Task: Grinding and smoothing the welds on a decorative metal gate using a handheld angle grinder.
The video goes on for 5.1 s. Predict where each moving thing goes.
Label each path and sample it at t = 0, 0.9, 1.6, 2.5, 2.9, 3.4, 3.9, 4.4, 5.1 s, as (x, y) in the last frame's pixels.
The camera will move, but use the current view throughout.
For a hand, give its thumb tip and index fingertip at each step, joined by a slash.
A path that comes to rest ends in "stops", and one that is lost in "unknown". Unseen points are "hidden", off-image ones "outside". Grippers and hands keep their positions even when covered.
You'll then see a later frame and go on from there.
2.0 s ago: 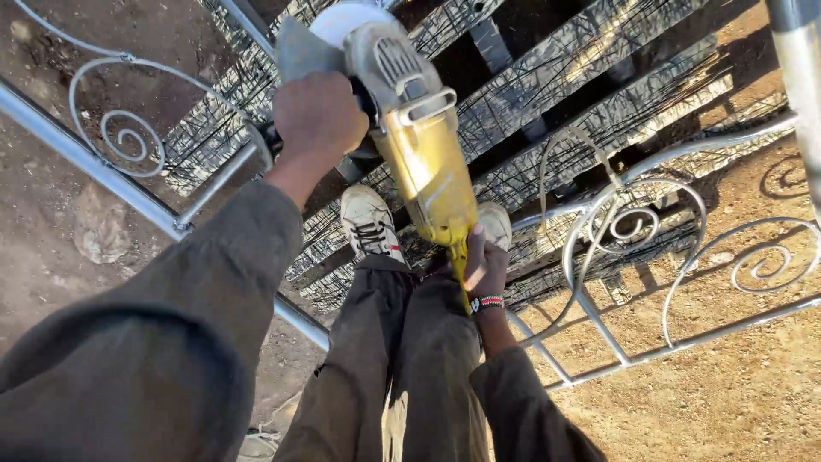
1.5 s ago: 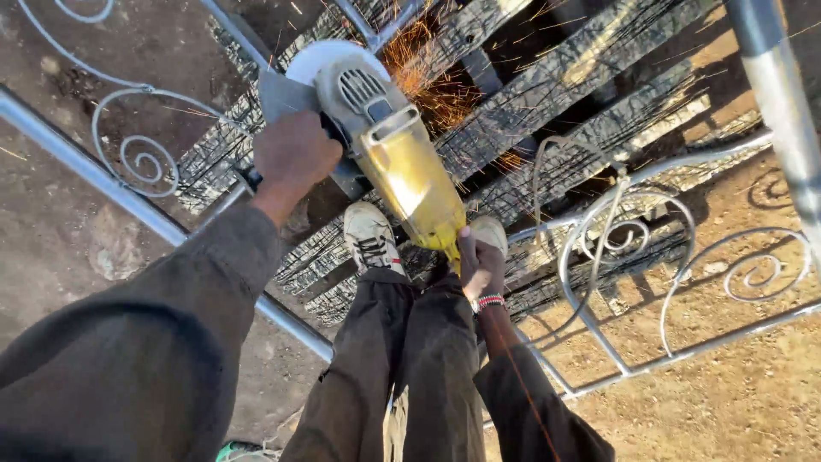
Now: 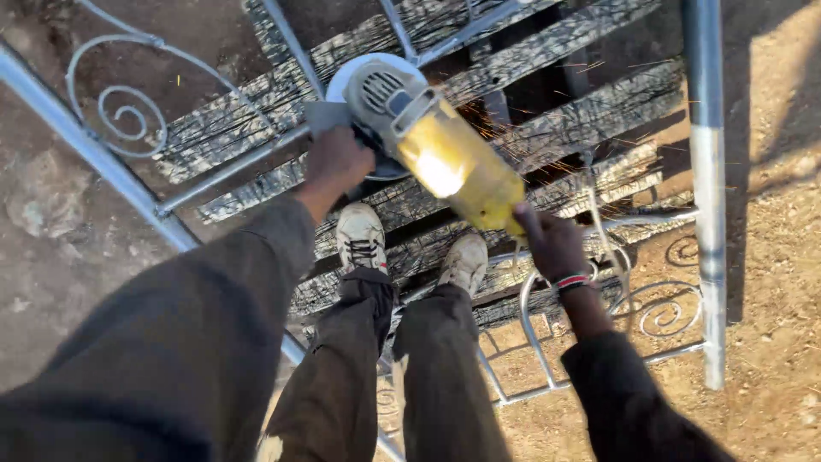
yellow angle grinder: (430, 144) (534, 93) (542, 46) (532, 5) (542, 84) (548, 72) (517, 97) (552, 61) (533, 100)
left hand: (370, 161)/(360, 158) (481, 153)/(480, 161) (490, 104)/(490, 119) (474, 63)/(473, 95) (480, 127)/(470, 132) (495, 136)/(485, 139) (475, 172)/(475, 174) (494, 111)/(491, 123) (471, 128)/(463, 146)
right hand: (513, 203)/(515, 230) (697, 78)/(713, 98) (727, 14)/(743, 37) outside (680, 103)/(700, 144) (711, 67)/(729, 106) (669, 60)/(707, 86) (715, 59)/(769, 90) (678, 115)/(699, 156)

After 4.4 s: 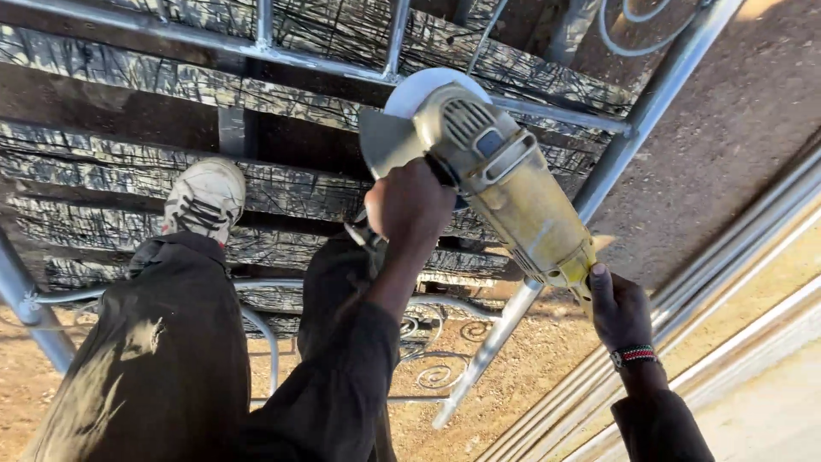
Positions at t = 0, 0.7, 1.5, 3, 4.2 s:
yellow angle grinder: (507, 180) (473, 196) (194, 89) outside outside
left hand: (440, 184)/(430, 191) (412, 186)/(395, 196) (123, 85)/(153, 99) (167, 11)/(223, 43) (187, 3)/(196, 32)
right hand: (597, 266)/(606, 304) (553, 280)/(544, 312) (275, 137)/(340, 219) outside outside

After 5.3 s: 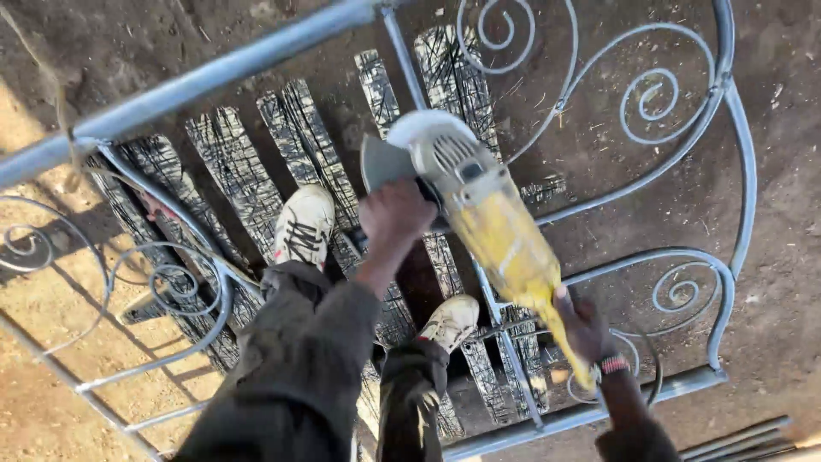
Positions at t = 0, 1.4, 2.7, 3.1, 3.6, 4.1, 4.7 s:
yellow angle grinder: (485, 212) (487, 67) (472, 149) (462, 132) (416, 148) (388, 39) (596, 59)
left hand: (412, 210)/(413, 214) (426, 105)/(418, 113) (411, 176)/(395, 183) (391, 176)/(379, 181) (344, 236)/(351, 238) (359, 159)/(342, 176) (500, 141)/(493, 142)
right hand: (557, 290)/(551, 319) (628, 97)/(654, 139) (586, 202)/(594, 242) (605, 124)/(625, 185) (536, 62)/(602, 123) outside outside/(799, 68)

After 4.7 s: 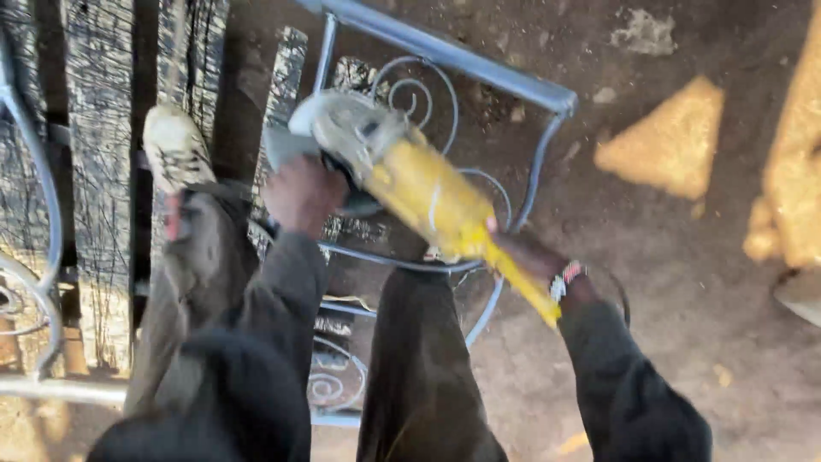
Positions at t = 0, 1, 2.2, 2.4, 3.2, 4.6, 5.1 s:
yellow angle grinder: (404, 180) (378, 113) (354, 91) (367, 88) (366, 88) (373, 110) (381, 119)
left hand: (318, 185)/(318, 181) (303, 131)/(307, 124) (296, 135)/(301, 130) (304, 119)/(309, 112) (314, 131)/(320, 129) (320, 141)/(325, 142) (318, 143)/(321, 141)
right hand: (485, 215)/(487, 262) (482, 158)/(483, 193) (463, 120)/(484, 160) (483, 126)/(497, 162) (471, 117)/(493, 157) (478, 138)/(497, 177) (477, 160)/(492, 194)

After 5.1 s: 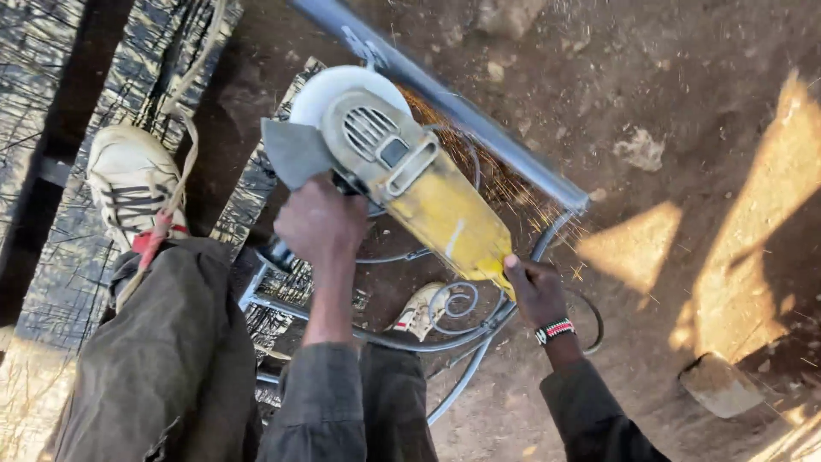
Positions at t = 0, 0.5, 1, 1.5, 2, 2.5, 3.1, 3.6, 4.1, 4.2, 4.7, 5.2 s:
yellow angle grinder: (417, 190) (417, 200) (403, 199) (397, 247) (481, 239) (502, 247) (490, 220) (516, 232) (495, 240) (500, 241) (496, 226) (519, 246)
left hand: (340, 207)/(342, 202) (362, 169)/(365, 168) (345, 153)/(341, 163) (332, 229)/(315, 235) (425, 255)/(412, 245) (451, 255)/(437, 245) (423, 228)/(426, 224) (459, 217)/(464, 216) (436, 229)/(443, 233) (436, 232)/(444, 236) (429, 252)/(430, 244) (455, 248)/(455, 236)
right hand: (511, 255)/(519, 294) (459, 278)/(436, 320) (451, 275)/(420, 297) (463, 318)/(434, 351) (548, 311)/(540, 346) (557, 318)/(548, 348) (558, 283)/(565, 320) (578, 291)/(556, 327) (561, 309)/(559, 340) (561, 311)/(555, 341) (582, 287)/(584, 321) (583, 315)/(577, 348)

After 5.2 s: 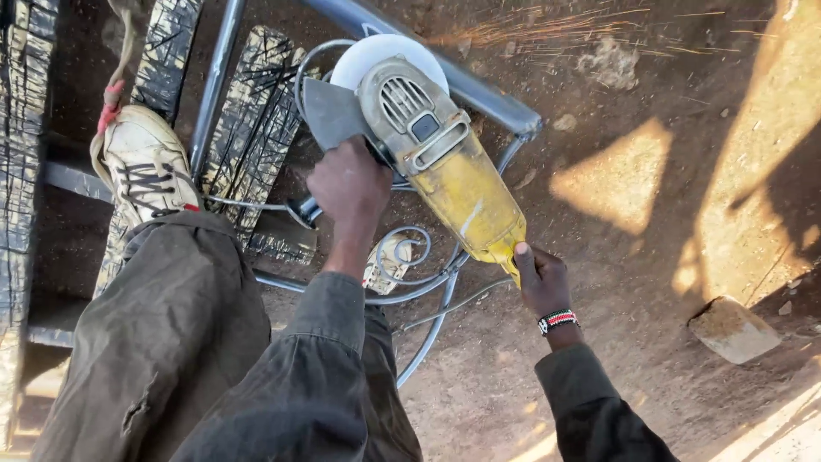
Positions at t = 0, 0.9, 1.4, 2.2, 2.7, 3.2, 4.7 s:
yellow angle grinder: (443, 167) (402, 145) (405, 241) (482, 280) (494, 296) (421, 284) (302, 290)
left hand: (365, 174)/(368, 162) (308, 145)/(317, 145) (329, 238)/(339, 241) (438, 263)/(439, 268) (453, 251)/(446, 267) (364, 297)/(364, 289) (245, 275)/(234, 273)
right hand: (524, 240)/(522, 279) (487, 224)/(480, 265) (474, 317)/(472, 345) (525, 367)/(508, 392) (522, 380)/(489, 390) (491, 351)/(488, 371) (342, 386)/(332, 384)

